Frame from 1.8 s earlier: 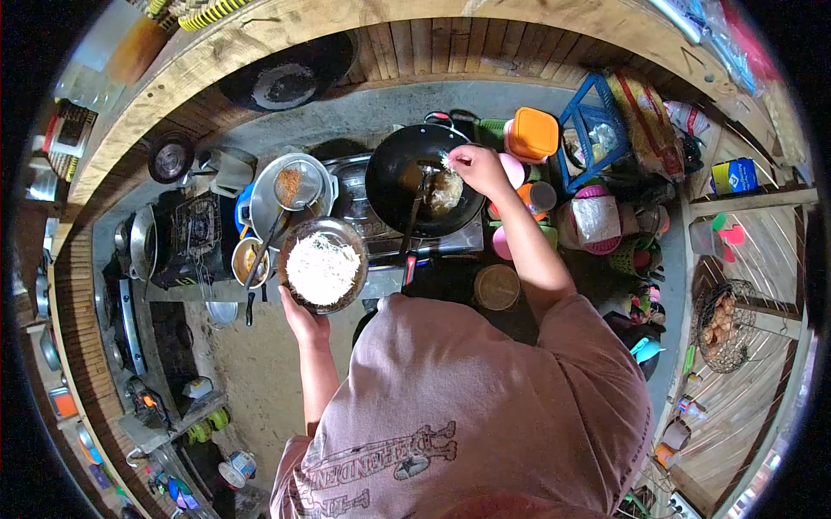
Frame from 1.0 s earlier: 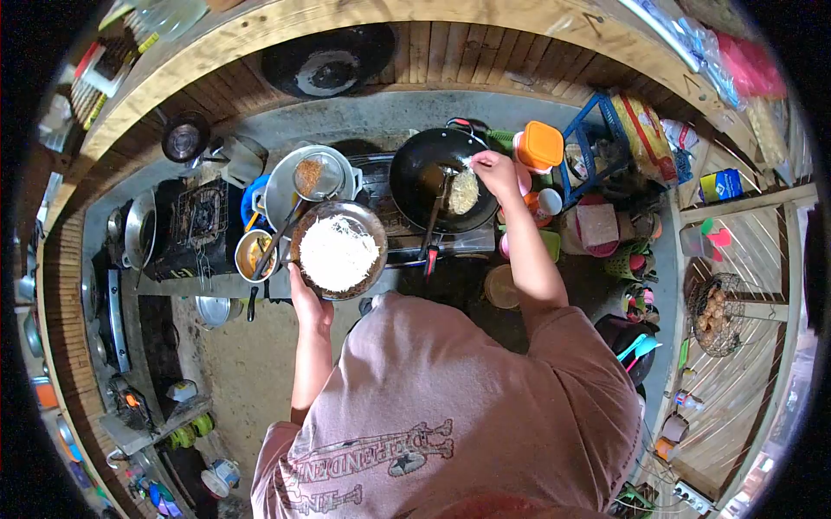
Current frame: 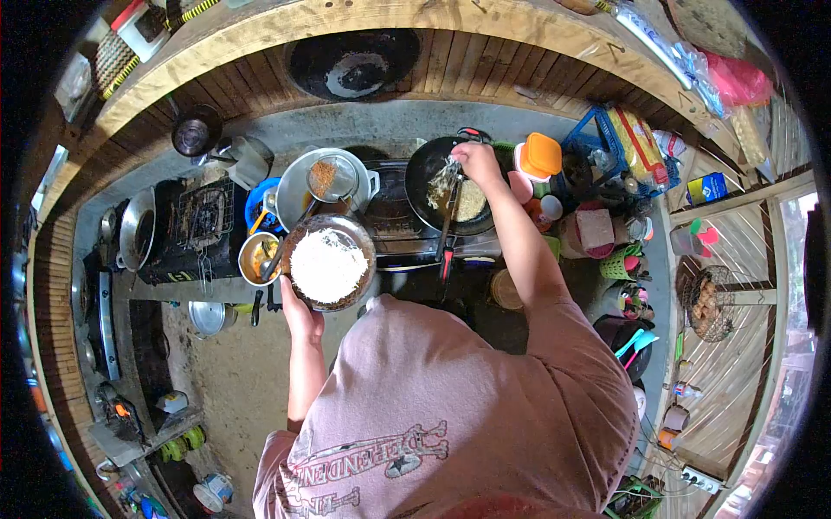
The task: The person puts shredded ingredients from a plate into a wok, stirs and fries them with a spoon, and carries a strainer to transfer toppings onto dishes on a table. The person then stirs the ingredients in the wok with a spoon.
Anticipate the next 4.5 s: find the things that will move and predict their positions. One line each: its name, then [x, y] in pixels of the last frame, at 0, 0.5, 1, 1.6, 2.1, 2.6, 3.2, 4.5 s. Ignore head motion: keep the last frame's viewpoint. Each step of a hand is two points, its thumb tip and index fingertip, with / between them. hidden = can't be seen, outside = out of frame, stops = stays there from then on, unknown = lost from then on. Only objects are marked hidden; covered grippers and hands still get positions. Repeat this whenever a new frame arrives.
metal plate of white shredded ingredients: [328, 262] [335, 259] [352, 255] [394, 245] [405, 244] [434, 211] [418, 209] [343, 236]
left hand: [282, 275]/[298, 260] [289, 271]/[304, 256] [305, 263]/[321, 248] [348, 237]/[369, 228] [360, 235]/[381, 229] [393, 204]/[410, 196] [380, 214]/[393, 204] [296, 238]/[315, 228]
right hand: [455, 153]/[455, 149] [462, 140]/[458, 138] [489, 169]/[486, 164] [416, 255]/[408, 244] [425, 251]/[418, 246] [460, 192]/[455, 184] [514, 149]/[513, 146] [474, 128]/[472, 128]

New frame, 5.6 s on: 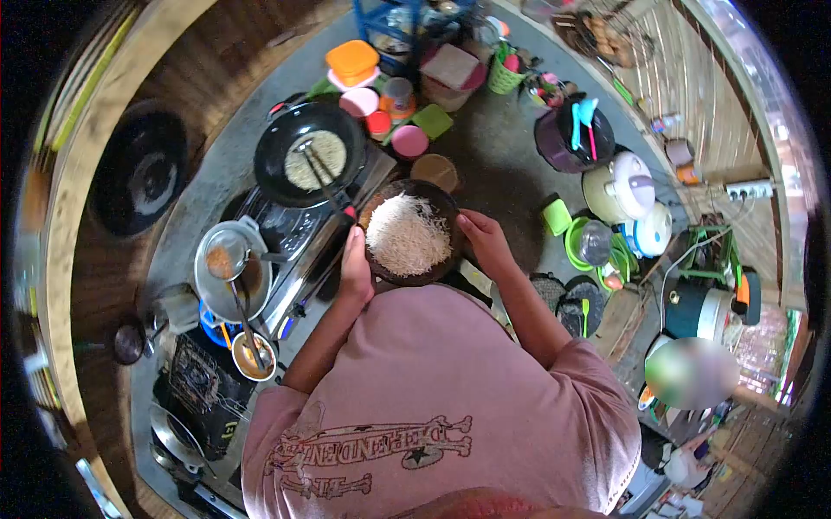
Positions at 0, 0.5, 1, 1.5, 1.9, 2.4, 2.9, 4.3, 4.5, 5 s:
metal plate of white shredded ingredients: [410, 232] [489, 238] [492, 207] stops
long-handled metal cooking spoon: [322, 176] [322, 176] [322, 176] [322, 176] [322, 176] [320, 177] [334, 173] [350, 121] [337, 136] [343, 148]
left hand: [357, 224]/[374, 212] [457, 225]/[461, 228] [470, 191]/[466, 199] [433, 257]/[434, 257] [364, 266]/[368, 259] [365, 243]/[374, 240] [366, 235]/[374, 237] [340, 243]/[343, 252] [344, 242]/[348, 252] [345, 242]/[351, 253]
right hand: [461, 214]/[455, 212] [517, 230]/[517, 228] [513, 209]/[511, 204] [501, 232]/[498, 229] [394, 233]/[396, 227] [325, 215]/[330, 204] [346, 185]/[351, 178] [367, 88]/[358, 92] [365, 107]/[351, 112] [369, 121]/[354, 127]

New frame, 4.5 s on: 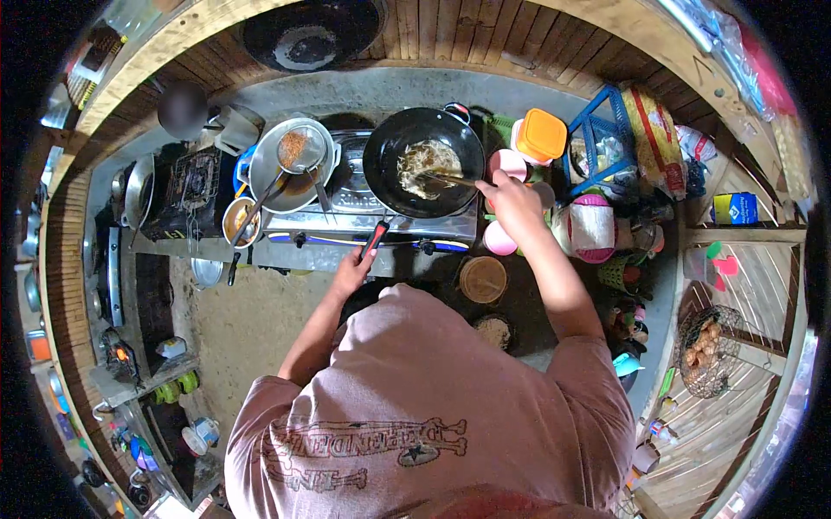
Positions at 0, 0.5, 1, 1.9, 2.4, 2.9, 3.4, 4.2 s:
long-handled metal cooking spoon: [460, 182] [451, 196] [423, 182] [407, 177] [394, 175] [406, 201] [425, 185] [479, 172]
left hand: [375, 250]/[370, 257] [375, 251]/[370, 260] [371, 252]/[368, 259] [359, 247]/[356, 250] [356, 247]/[355, 249] [355, 245]/[352, 249] [355, 246]/[351, 252] [370, 248]/[367, 260]
right hand: [497, 196]/[485, 185] [485, 210]/[473, 199] [454, 206]/[443, 194] [411, 206]/[410, 191] [387, 195]/[395, 192] [405, 225]/[397, 199] [433, 222]/[431, 202] [491, 188]/[494, 191]

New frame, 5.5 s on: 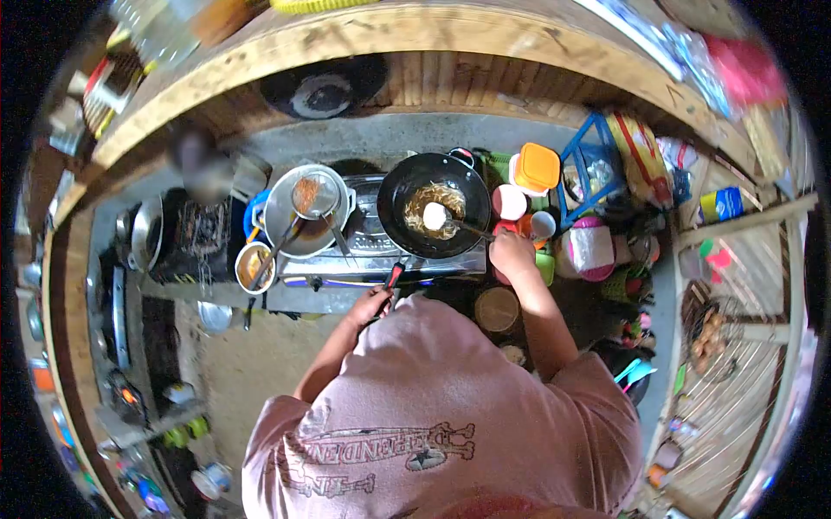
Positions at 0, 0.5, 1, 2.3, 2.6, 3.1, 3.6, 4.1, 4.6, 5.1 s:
long-handled metal cooking spoon: [466, 227] [483, 245] [462, 260] [477, 202] [449, 207] [470, 250] [478, 201] [432, 219] [481, 236] [468, 230]
right hand: [500, 242]/[501, 237] [508, 261]/[502, 242] [492, 278]/[489, 264] [501, 222]/[502, 212] [477, 217]/[470, 209] [499, 265]/[487, 251] [505, 224]/[506, 214] [463, 225]/[459, 218] [514, 245]/[503, 233] [492, 239]/[485, 230]

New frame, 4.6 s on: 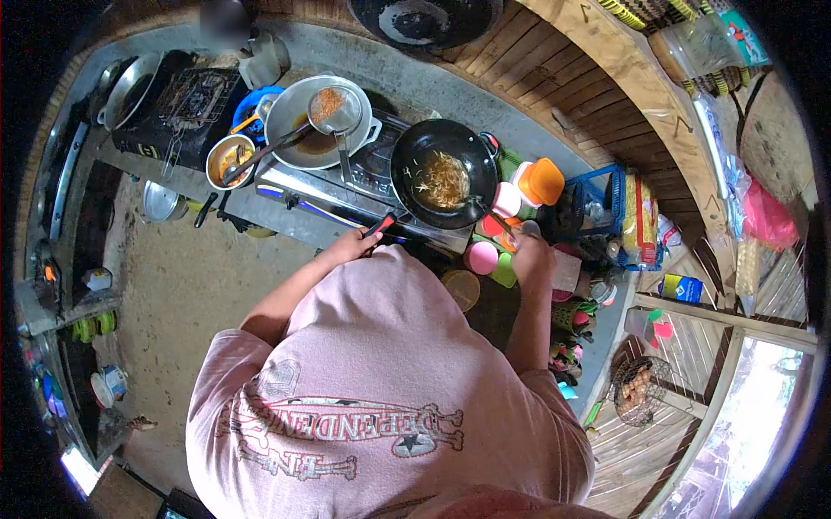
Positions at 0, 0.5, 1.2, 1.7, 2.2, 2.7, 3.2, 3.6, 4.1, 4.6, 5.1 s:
long-handled metal cooking spoon: [496, 222] [486, 211] [482, 194] [494, 190] [479, 191] [468, 200] [486, 200] [488, 182] [468, 195] [471, 200] [490, 201]
right hand: [523, 243]/[516, 227] [505, 229]/[501, 218] [493, 216]/[492, 211] [510, 224]/[511, 211] [502, 223]/[502, 210] [488, 226]/[487, 223] [495, 223]/[499, 218] [499, 220]/[503, 208] [488, 227]/[490, 217] [483, 226]/[483, 221] [498, 226]/[501, 217]

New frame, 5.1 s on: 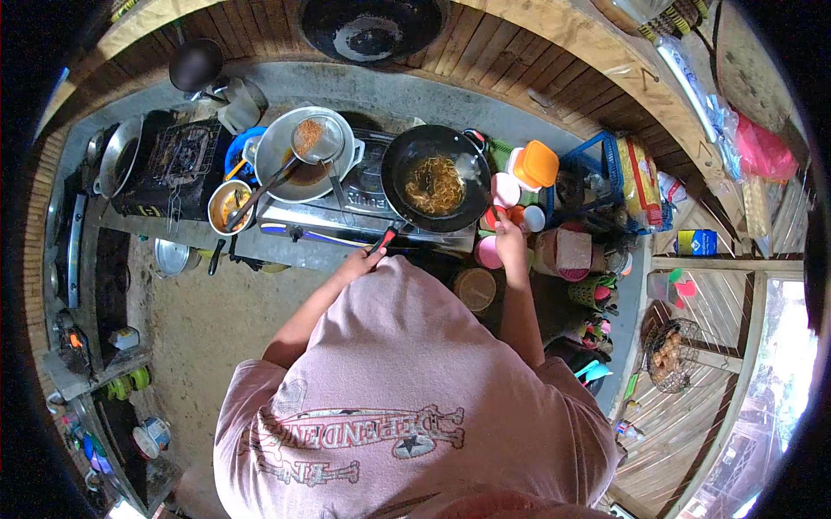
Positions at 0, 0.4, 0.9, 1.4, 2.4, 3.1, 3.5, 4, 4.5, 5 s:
long-handled metal cooking spoon: [484, 196] [468, 190] [460, 202] [471, 200] [479, 184] [483, 184] [461, 197] [462, 202] [479, 199] [488, 190]
right hand: [497, 219]/[499, 209] [487, 222]/[486, 210] [486, 227]/[483, 222] [489, 224]/[490, 216] [498, 221]/[497, 209] [498, 220]/[500, 207] [486, 224]/[484, 215] [481, 231]/[479, 227] [490, 225]/[491, 219] [497, 224]/[502, 211]

